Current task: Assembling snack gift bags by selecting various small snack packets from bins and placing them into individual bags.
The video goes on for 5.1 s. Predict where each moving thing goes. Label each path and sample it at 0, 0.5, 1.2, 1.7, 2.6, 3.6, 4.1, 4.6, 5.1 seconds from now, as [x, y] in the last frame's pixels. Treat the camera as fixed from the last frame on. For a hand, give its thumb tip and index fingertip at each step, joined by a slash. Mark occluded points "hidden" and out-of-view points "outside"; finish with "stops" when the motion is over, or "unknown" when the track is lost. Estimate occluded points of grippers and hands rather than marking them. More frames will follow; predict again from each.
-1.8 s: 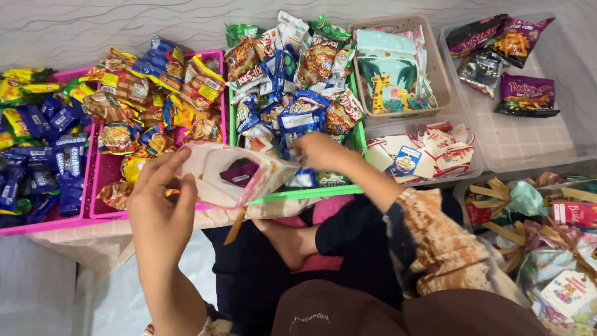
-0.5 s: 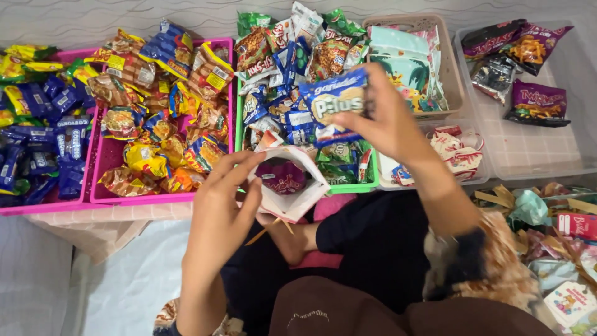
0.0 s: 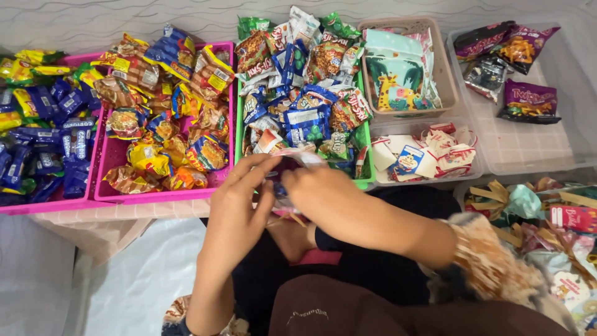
pink and white gift bag with gold drawstring ribbon: [287, 173] [293, 174] [269, 183] [125, 183] [83, 203] [82, 203] [99, 188] [121, 204] [107, 198]
blue Garuda Pilus snack packet: [283, 191] [278, 191] [270, 190] [136, 191] [80, 207] [77, 204] [92, 190] hidden hidden
yellow snack packet: [148, 158] [148, 158] [148, 158] [148, 158] [148, 158] [143, 138] [161, 85] [114, 168] [115, 187]
left hand: [269, 191]/[279, 160] [273, 188]/[283, 156] [242, 186]/[258, 156] [77, 207]/[73, 162] [38, 225]/[30, 196] [33, 228]/[23, 201] [61, 203]/[56, 174] [91, 200]/[82, 163] [85, 207]/[85, 176]
right hand: [299, 201]/[299, 187] [267, 194]/[272, 199] [308, 198]/[315, 197] [181, 151]/[165, 141] [208, 156]/[197, 146] [153, 133]/[139, 129] [156, 71]/[161, 58] [116, 161]/[96, 134] [131, 189]/[103, 172]

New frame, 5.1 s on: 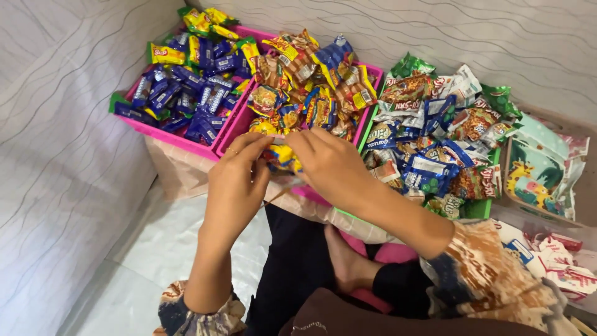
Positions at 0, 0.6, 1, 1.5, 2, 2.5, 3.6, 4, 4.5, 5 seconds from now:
pink and white gift bag with gold drawstring ribbon: [278, 164] [262, 171] [278, 165] [176, 162] [103, 198] [123, 175] [132, 174] [124, 170] [167, 160] [238, 178]
yellow snack packet: [282, 157] [255, 169] [228, 166] [180, 162] [98, 200] [118, 175] [128, 173] [118, 170] [161, 164] [227, 163]
small dark blue snack packet: hidden hidden hidden hidden [220, 114] [220, 114] [202, 100] [204, 88] [228, 85] [247, 173]
left hand: [262, 164]/[275, 139] [252, 177]/[261, 144] [267, 181]/[279, 148] [135, 171]/[138, 130] [68, 212]/[61, 183] [88, 187]/[84, 161] [97, 182]/[95, 157] [91, 181]/[88, 152] [127, 169]/[129, 136] [216, 181]/[225, 147]
right hand: [293, 164]/[288, 143] [277, 178]/[263, 163] [269, 175]/[277, 170] [206, 143]/[196, 137] [220, 126]/[216, 122] [221, 130]/[217, 124] [207, 111]/[206, 97] [210, 103]/[203, 91] [231, 93]/[207, 61] [255, 186]/[259, 162]

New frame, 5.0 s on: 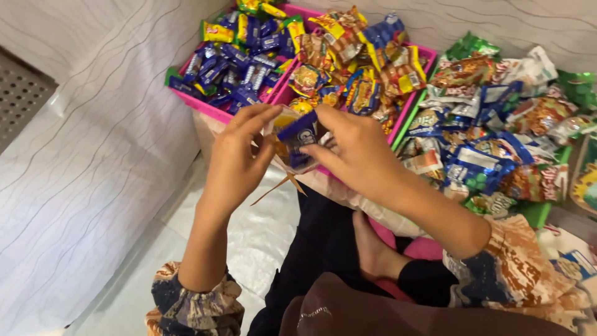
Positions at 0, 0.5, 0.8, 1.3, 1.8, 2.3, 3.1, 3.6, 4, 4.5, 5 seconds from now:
pink and white gift bag with gold drawstring ribbon: [291, 142] [308, 156] [303, 146] [295, 146] [322, 166] [489, 191] [490, 209] [465, 209] [512, 194] [487, 174] [485, 179]
yellow snack packet: [283, 126] [304, 152] [307, 153] [312, 155] [317, 157] [478, 182] [503, 211] [466, 204] [506, 188] [488, 171] [489, 178]
small dark blue snack packet: [300, 138] [306, 171] [309, 172] [315, 173] [321, 174] [480, 206] [505, 226] [468, 223] hidden hidden hidden
left hand: [270, 143]/[281, 109] [285, 165]/[304, 137] [297, 168]/[318, 143] [295, 172]/[315, 149] [296, 168]/[317, 143] [445, 177]/[471, 141] [467, 209]/[511, 197] [464, 242]/[471, 258] [511, 218]/[526, 228] [488, 201]/[504, 210] [490, 203]/[490, 214]
right hand: [308, 150]/[314, 127] [326, 167]/[322, 161] [313, 170]/[320, 177] [310, 183]/[313, 182] [370, 196]/[351, 177] [513, 268]/[506, 242] [469, 239]/[466, 230] [472, 249]/[461, 234] [472, 272]/[475, 271] [474, 251]/[478, 245] [440, 267]/[454, 259]

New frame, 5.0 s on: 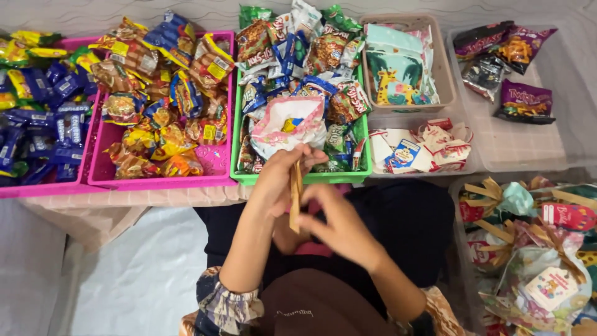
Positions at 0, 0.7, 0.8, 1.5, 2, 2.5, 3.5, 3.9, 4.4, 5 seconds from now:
pink and white gift bag with gold drawstring ribbon: [289, 127] [304, 158] [307, 159] [308, 163] [306, 161] [299, 155] [306, 141] [300, 133] stops
blue and white gift tag: [403, 156] [403, 156] [403, 156] [403, 156] [403, 156] [403, 156] [403, 156] [403, 156] [412, 151] [416, 124]
left hand: [304, 144]/[308, 152] [315, 170]/[320, 182] [315, 174]/[322, 187] [323, 195]/[327, 203] [318, 180]/[329, 188] [315, 170]/[316, 190] [299, 147]/[312, 142] [299, 142]/[310, 133] [293, 148]/[302, 146] [306, 158]/[304, 154]
right hand: [297, 217]/[305, 203] [310, 223]/[309, 222] [315, 225]/[314, 225] [325, 210]/[303, 164] [335, 192]/[352, 174] [312, 200]/[319, 187] [322, 193]/[325, 215] [364, 176]/[356, 175] [410, 153]/[418, 136] [427, 126]/[431, 106]

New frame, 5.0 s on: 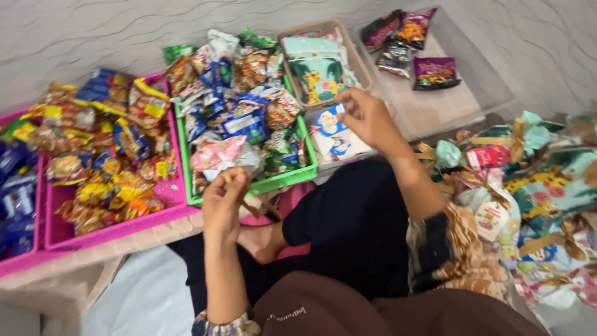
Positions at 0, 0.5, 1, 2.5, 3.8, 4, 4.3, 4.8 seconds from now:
pink and white gift bag with gold drawstring ribbon: [226, 157] [213, 169] [213, 169] [207, 174] [214, 167] stops
blue and white gift tag: [331, 120] [252, 191] [254, 203] [238, 193] hidden hidden hidden hidden
left hand: [241, 177]/[240, 173] [232, 184]/[239, 183] [233, 185]/[238, 185] [227, 194]/[222, 203] [237, 192]/[231, 183] [239, 191]/[232, 183] [224, 186]/[229, 185] [212, 183]/[225, 178]
right hand: [342, 119]/[339, 101] [266, 194]/[252, 176] [269, 208]/[256, 191] [256, 191]/[255, 180] [252, 218]/[252, 202] [243, 204]/[245, 191] [252, 198]/[246, 194] [228, 181]/[225, 183]

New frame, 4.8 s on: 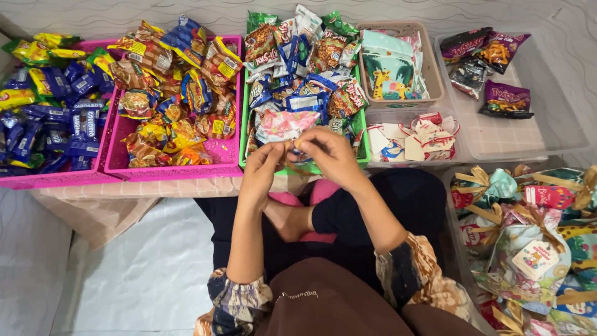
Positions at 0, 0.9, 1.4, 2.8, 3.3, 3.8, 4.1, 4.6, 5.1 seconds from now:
left hand: [280, 146]/[293, 145] [285, 156]/[290, 150] [290, 159]/[288, 152] [296, 145]/[292, 138] [289, 143]/[293, 139] stops
right hand: [300, 146]/[297, 148] [298, 139]/[293, 138] [297, 138]/[293, 138] [296, 146]/[293, 140] [298, 136]/[295, 131] [300, 144]/[306, 140] [295, 150]/[300, 145] stops

